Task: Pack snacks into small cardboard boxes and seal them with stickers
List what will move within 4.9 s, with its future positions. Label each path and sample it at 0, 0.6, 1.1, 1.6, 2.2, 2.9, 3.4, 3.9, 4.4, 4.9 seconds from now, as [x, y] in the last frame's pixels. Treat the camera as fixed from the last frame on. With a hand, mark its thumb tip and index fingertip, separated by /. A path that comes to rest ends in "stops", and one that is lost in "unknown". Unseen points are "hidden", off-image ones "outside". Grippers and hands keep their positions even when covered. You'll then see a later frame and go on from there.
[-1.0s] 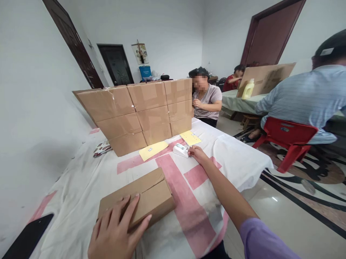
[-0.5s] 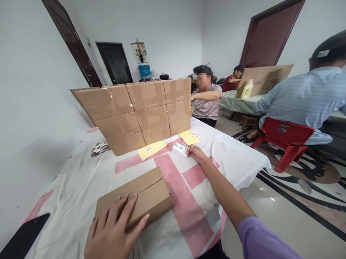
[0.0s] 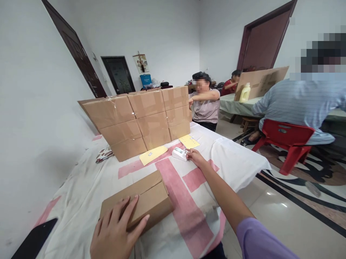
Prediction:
small brown cardboard box: [138, 202] [139, 205] [138, 205] [139, 197] [141, 200] [144, 203] [123, 235] [123, 228] [126, 222] [129, 214]
strip of clear tape: hidden hidden [190, 153] [191, 154] [181, 156] [158, 168] [141, 207] [141, 236] [146, 249] [157, 252]
left hand: [139, 215]/[135, 197] [140, 212]/[135, 197] [141, 210]/[136, 196] [150, 199]/[141, 189] [142, 205]/[143, 193] [151, 204]/[149, 195] [131, 212]/[132, 204] [139, 240]/[140, 248] [142, 250]/[149, 242] [153, 246]/[152, 256]
right hand: [186, 155]/[193, 154] [185, 155]/[192, 153] [191, 152]/[198, 155] [192, 151]/[193, 151] [181, 153]/[184, 157] [160, 169]/[164, 167] [141, 213]/[146, 211] [142, 251]/[146, 251] [148, 256]/[152, 257] [155, 257]/outside

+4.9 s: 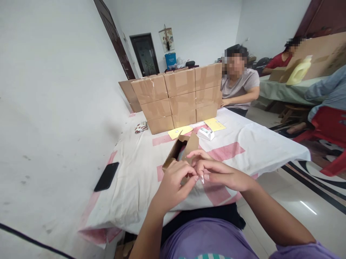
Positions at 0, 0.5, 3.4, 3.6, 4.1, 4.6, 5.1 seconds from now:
small brown cardboard box: [181, 155] [182, 157] [180, 162] [180, 162] [180, 162] [180, 161] [178, 154]
strip of clear tape: [201, 177] [197, 175] [182, 149] [182, 149] [185, 149] [186, 150] [183, 146]
left hand: [196, 176]/[196, 180] [190, 175]/[190, 181] [182, 150]/[180, 150] [182, 150]/[179, 149] [184, 148]/[181, 146] [182, 148]/[181, 146] [181, 143]/[185, 136]

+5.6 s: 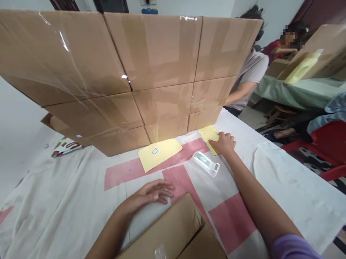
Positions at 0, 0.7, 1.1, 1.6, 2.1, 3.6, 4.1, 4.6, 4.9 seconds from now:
small brown cardboard box: [173, 237] [173, 237] [173, 237] [173, 237] [173, 237] outside outside outside outside
small white sticker: [155, 151] [155, 150] [150, 148] [169, 158] [206, 180] [177, 243] outside outside hidden
left hand: [159, 194]/[171, 185] [154, 151]/[154, 153] [147, 147]/[149, 150] [163, 158]/[164, 158] [148, 155]/[157, 156] outside outside outside outside
right hand: [211, 140]/[218, 135] [202, 140]/[205, 137] [186, 147]/[183, 142] [171, 159]/[172, 163] [208, 181]/[207, 186] outside outside outside outside

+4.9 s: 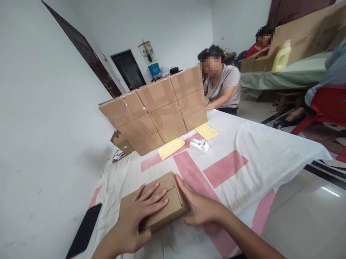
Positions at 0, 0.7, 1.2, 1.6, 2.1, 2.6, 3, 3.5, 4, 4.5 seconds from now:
small brown cardboard box: [156, 204] [232, 184] [237, 120] [210, 116] [217, 111] stops
small brown cardboard box: [122, 142] [122, 142] [122, 142] [122, 142] [119, 138] [124, 139] [113, 145] [143, 167] [155, 169] [151, 169]
white and brown snack packet: [118, 155] [118, 155] [118, 155] [118, 155] [117, 152] [115, 149] [108, 159] [145, 180] [151, 184] [149, 172]
left hand: [147, 227]/[167, 201] [157, 211]/[163, 211] unknown
right hand: [185, 227]/[180, 175] [256, 203]/[266, 166] [229, 124]/[249, 111] [194, 116]/[198, 105] [113, 147]/[107, 138] [116, 143]/[116, 142] [111, 155]/[111, 155] [152, 174]/[151, 171] [162, 177]/[163, 175] [152, 191]/[153, 187]

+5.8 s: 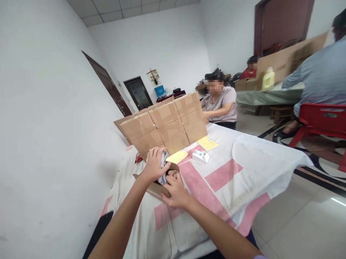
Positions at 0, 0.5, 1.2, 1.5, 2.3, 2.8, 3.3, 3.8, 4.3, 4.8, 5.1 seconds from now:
small brown cardboard box: [158, 182] [154, 191] [153, 190] [155, 189] [167, 192] [165, 196] [164, 194] stops
white and brown snack packet: [162, 165] [159, 176] [162, 181] [161, 182] [159, 185] [159, 185] [159, 185] hidden hidden hidden hidden
left hand: [166, 163]/[166, 149] [155, 164]/[151, 163] [165, 183]/[162, 183] unknown
right hand: [162, 195]/[164, 191] [168, 195]/[168, 190] [165, 195]/[165, 192] [167, 196]/[167, 194] [182, 177]/[182, 166] [179, 174]/[175, 170] [178, 184]/[178, 161] [178, 183]/[171, 179] [200, 149]/[200, 151] [198, 153]/[201, 154] [198, 149]/[202, 150]

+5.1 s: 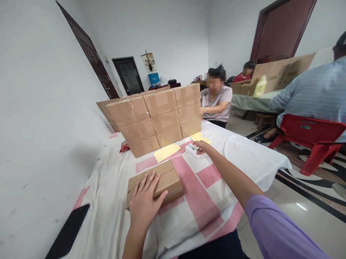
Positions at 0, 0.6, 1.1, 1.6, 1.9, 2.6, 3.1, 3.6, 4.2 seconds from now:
right hand: [192, 145]/[195, 146] [195, 146]/[196, 148] [196, 150]/[199, 151] [196, 151]/[197, 153] [196, 152]/[197, 153] unknown

